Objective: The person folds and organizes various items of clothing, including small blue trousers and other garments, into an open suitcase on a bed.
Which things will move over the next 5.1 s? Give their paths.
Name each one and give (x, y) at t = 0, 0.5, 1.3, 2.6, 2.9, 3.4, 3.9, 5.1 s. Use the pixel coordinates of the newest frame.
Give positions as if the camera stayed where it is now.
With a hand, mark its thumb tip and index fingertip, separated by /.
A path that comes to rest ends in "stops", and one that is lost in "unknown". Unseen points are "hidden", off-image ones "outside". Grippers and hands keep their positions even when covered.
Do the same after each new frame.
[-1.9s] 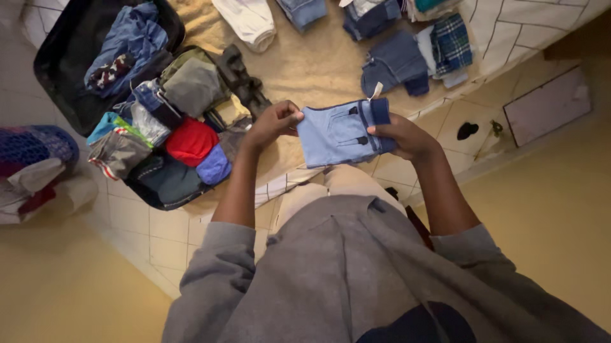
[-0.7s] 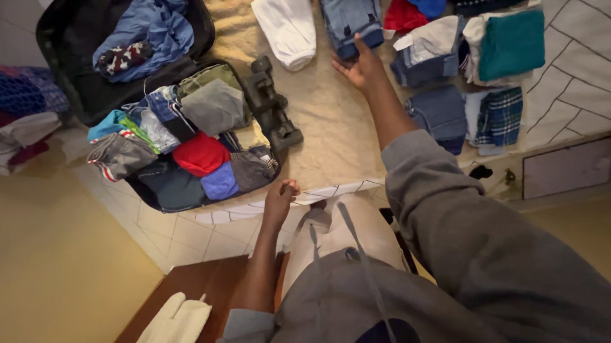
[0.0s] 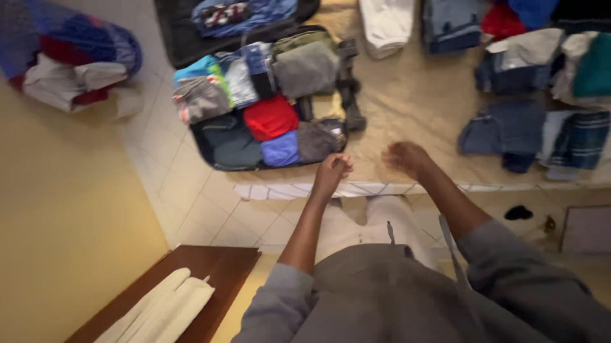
denim shorts with black waistband and white pockets: (248, 74) (248, 74) (248, 74) (248, 74) (283, 83) (288, 100) (289, 170) (280, 157)
left hand: (346, 157)/(349, 157) (300, 164)/(307, 163) (266, 171)/(275, 168) (273, 92)/(275, 92) (278, 99)/(271, 95) (280, 124)/(278, 114) (267, 191)/(274, 177) (274, 176)/(275, 155)
right hand: (394, 143)/(388, 147) (371, 176)/(365, 179) (349, 171)/(345, 173) (351, 169)/(346, 171) (347, 166)/(343, 168) (342, 163)/(338, 164) (318, 165)/(298, 165) (273, 207)/(281, 168)

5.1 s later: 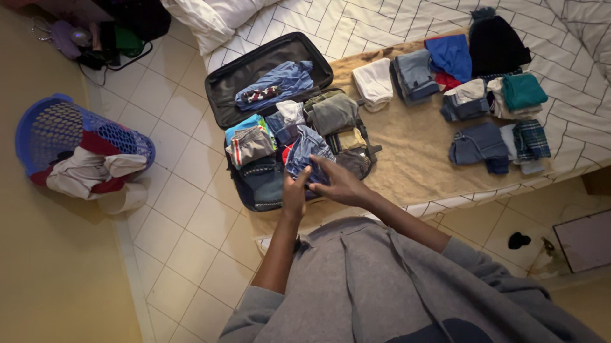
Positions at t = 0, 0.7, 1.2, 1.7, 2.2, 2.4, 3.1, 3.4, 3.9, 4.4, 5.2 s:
denim shorts with black waistband and white pockets: (307, 154) (310, 158) (308, 160) (309, 160) (308, 162) (308, 165) (317, 160) (320, 162) (318, 166) (320, 164) (326, 171)
left hand: (307, 168)/(302, 155) (304, 171)/(304, 161) (299, 169)/(298, 161) (300, 171)/(298, 163) (294, 171)/(298, 165) (291, 174)/(295, 167) (302, 172)/(308, 169) (309, 176)/(312, 168) (317, 177)/(315, 167) (323, 178)/(316, 166) (298, 180)/(293, 169)
right hand: (314, 187)/(314, 156) (326, 172)/(317, 160) (318, 181)/(324, 169) (332, 174)/(331, 159) (326, 185)/(318, 163) (320, 195)/(312, 175) (317, 186)/(320, 169) (328, 179)/(330, 168) (333, 173)/(332, 160) (326, 175)/(332, 163) (368, 155)/(363, 152)

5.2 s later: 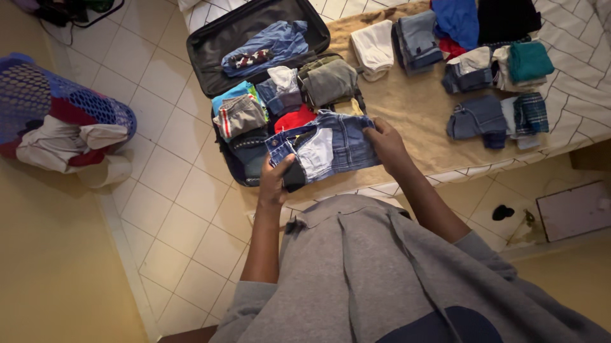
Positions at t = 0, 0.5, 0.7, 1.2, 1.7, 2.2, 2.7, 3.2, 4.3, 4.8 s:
denim shorts with black waistband and white pockets: (322, 148) (319, 149) (319, 148) (323, 159) (328, 162) (311, 159) (338, 159) (337, 153) (330, 158) (336, 157)
left hand: (292, 157)/(286, 145) (279, 157)/(281, 147) (278, 157)/(279, 147) (279, 160)/(281, 148) (287, 165)/(286, 153) (307, 163)/(303, 151) (345, 173)/(333, 151) (342, 176)/(331, 145) (313, 170)/(306, 149) (303, 188)/(321, 144)
right hand: (366, 131)/(361, 127) (368, 127)/(365, 125) (368, 127)/(365, 125) (372, 139)/(370, 136) (376, 141)/(374, 136) (349, 163)/(351, 143) (339, 191)/(344, 143) (346, 172)/(341, 138) (358, 149)/(354, 141) (360, 148)/(352, 141)

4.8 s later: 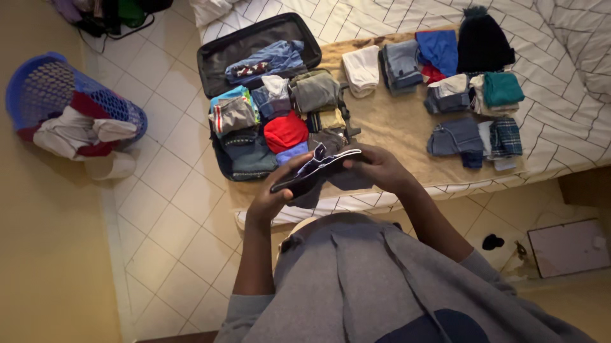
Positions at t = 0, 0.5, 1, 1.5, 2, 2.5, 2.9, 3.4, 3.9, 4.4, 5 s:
denim shorts with black waistband and white pockets: (322, 171) (330, 164) (324, 164) (310, 150) (328, 154) stops
left hand: (286, 196)/(308, 158) (299, 174)/(304, 165) (282, 157)/(299, 144) (267, 142)/(289, 139) (291, 153)/(300, 151) (281, 145)/(294, 140) (279, 147)/(292, 142) (278, 149)/(291, 144) (278, 150)/(291, 146) (286, 157)/(291, 149) (291, 168)/(291, 146)
right hand: (346, 165)/(339, 158) (353, 135)/(350, 133) (353, 120)/(347, 122) (366, 125)/(343, 123) (358, 124)/(350, 120) (361, 129)/(354, 125) (360, 131)/(353, 128) stops

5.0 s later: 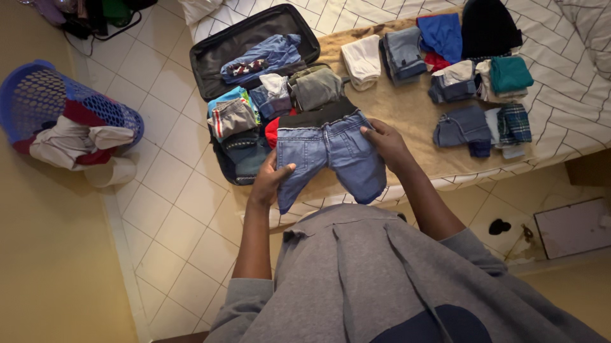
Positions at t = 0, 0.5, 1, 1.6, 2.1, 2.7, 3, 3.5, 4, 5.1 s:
left hand: (293, 166)/(291, 144) (290, 167)/(292, 145) (292, 168)/(294, 147) (290, 168)/(292, 148) (288, 169)/(287, 145) (289, 172)/(289, 146) (296, 170)/(295, 143) (334, 171)/(335, 140) (339, 169)/(338, 148) (316, 153)/(317, 149)
right hand: (363, 129)/(356, 124) (364, 130)/(358, 124) (364, 131)/(359, 124) (363, 133)/(358, 123) (360, 132)/(356, 122) (352, 136)/(347, 128) (347, 138)/(344, 128) (345, 138)/(335, 128) (361, 130)/(339, 129) (352, 138)/(343, 129)

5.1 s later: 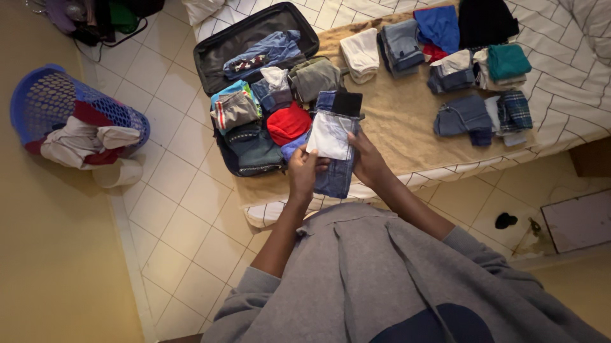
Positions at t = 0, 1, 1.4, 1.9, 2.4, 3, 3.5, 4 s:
left hand: (315, 150)/(315, 145) (312, 154)/(313, 151) (308, 155)/(311, 154) stops

